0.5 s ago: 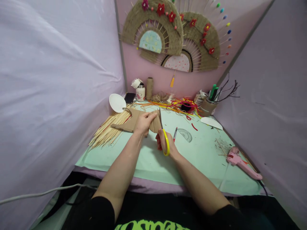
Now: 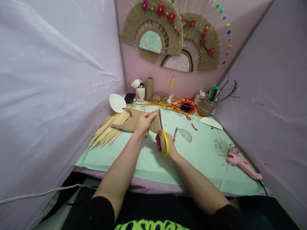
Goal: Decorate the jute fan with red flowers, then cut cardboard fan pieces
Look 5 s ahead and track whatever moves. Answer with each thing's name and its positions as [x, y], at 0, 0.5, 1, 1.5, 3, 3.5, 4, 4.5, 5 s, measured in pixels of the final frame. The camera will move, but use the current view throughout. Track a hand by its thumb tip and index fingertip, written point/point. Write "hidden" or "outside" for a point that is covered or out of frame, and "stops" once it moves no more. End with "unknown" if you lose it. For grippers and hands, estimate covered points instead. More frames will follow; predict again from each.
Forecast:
yellow and red scissors: [162, 132] [162, 132] [163, 131] [165, 130] [179, 121] [185, 119] [182, 121] [168, 125] [165, 127]
small cardboard semicircle: [155, 124] [155, 124] [155, 125] [156, 125] [161, 119] [164, 126] [162, 117] [150, 112] [151, 113]
left hand: [158, 113]/[154, 117] [158, 112]/[154, 116] [159, 114]/[156, 118] [159, 113]/[156, 118] [166, 120]/[162, 116] [166, 129]/[164, 123] [166, 117]/[166, 119] [157, 113]/[156, 113] [158, 113]/[156, 115]
right hand: [157, 129]/[156, 140] [157, 128]/[157, 140] [159, 127]/[157, 139] [163, 124]/[162, 138] [167, 124]/[170, 127] [174, 121]/[176, 123] [171, 122]/[173, 124] [161, 125]/[165, 129] [158, 129]/[164, 131]

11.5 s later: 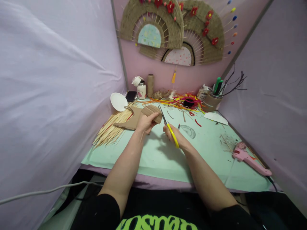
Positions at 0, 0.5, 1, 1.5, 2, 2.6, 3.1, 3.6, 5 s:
yellow and red scissors: [167, 125] [166, 126] [166, 126] [167, 127] [165, 125] [166, 127] [165, 127] [172, 121] [168, 123]
right hand: [162, 126]/[165, 131] [163, 124]/[163, 134] [164, 124]/[163, 134] [161, 125]/[164, 135] [164, 124]/[162, 134] [161, 126]/[164, 136] [161, 125]/[164, 137] [170, 117]/[168, 127] [162, 128]/[168, 124]

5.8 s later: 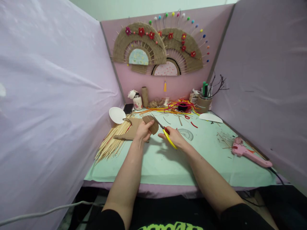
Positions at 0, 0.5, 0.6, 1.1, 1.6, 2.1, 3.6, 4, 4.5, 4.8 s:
small cardboard semicircle: [151, 123] [151, 125] [151, 125] [151, 126] [151, 126] [151, 128] [150, 128] stops
left hand: [155, 120]/[154, 118] [156, 120]/[154, 119] [156, 120]/[154, 119] [156, 121]/[154, 120] [155, 120]/[152, 120] [156, 121]/[154, 121] [155, 122]/[153, 122] [155, 123]/[154, 123] stops
right hand: [159, 134]/[166, 135] [160, 132]/[165, 138] [160, 133]/[165, 138] [160, 133]/[166, 139] [161, 134]/[168, 140] [160, 135]/[165, 140] [161, 134]/[167, 140] [161, 136]/[166, 139] [161, 135]/[167, 140] [162, 135]/[169, 141]

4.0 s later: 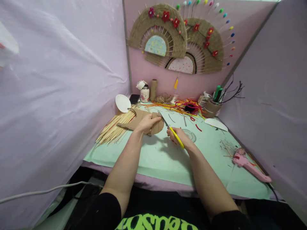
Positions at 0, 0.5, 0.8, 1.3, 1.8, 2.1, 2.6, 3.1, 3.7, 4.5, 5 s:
left hand: [163, 117]/[161, 118] [163, 118]/[161, 119] [162, 119]/[160, 120] [161, 118]/[158, 119] [163, 122]/[161, 123] [163, 122]/[159, 124] [162, 118]/[159, 121] [161, 121]/[160, 123] stops
right hand: [166, 132]/[170, 136] [166, 131]/[171, 137] [167, 131]/[173, 138] [167, 132]/[173, 137] [168, 134]/[172, 139] [168, 133]/[173, 139] stops

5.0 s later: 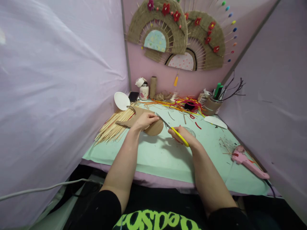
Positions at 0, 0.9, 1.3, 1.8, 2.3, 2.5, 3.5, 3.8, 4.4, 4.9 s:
yellow and red scissors: [171, 128] [178, 120] [184, 118] [178, 119] [170, 122] stops
small cardboard semicircle: [155, 126] [163, 116] [167, 115] [163, 118] [158, 116] [158, 117] stops
left hand: [159, 118]/[158, 121] [159, 112]/[156, 111] [163, 113]/[162, 113] [167, 114]/[164, 113] [161, 112]/[158, 110] [162, 113]/[158, 110] [163, 115]/[159, 111] stops
right hand: [167, 132]/[175, 138] [166, 122]/[173, 123] [171, 119]/[177, 121] [168, 121]/[173, 123] [165, 127]/[171, 126] stops

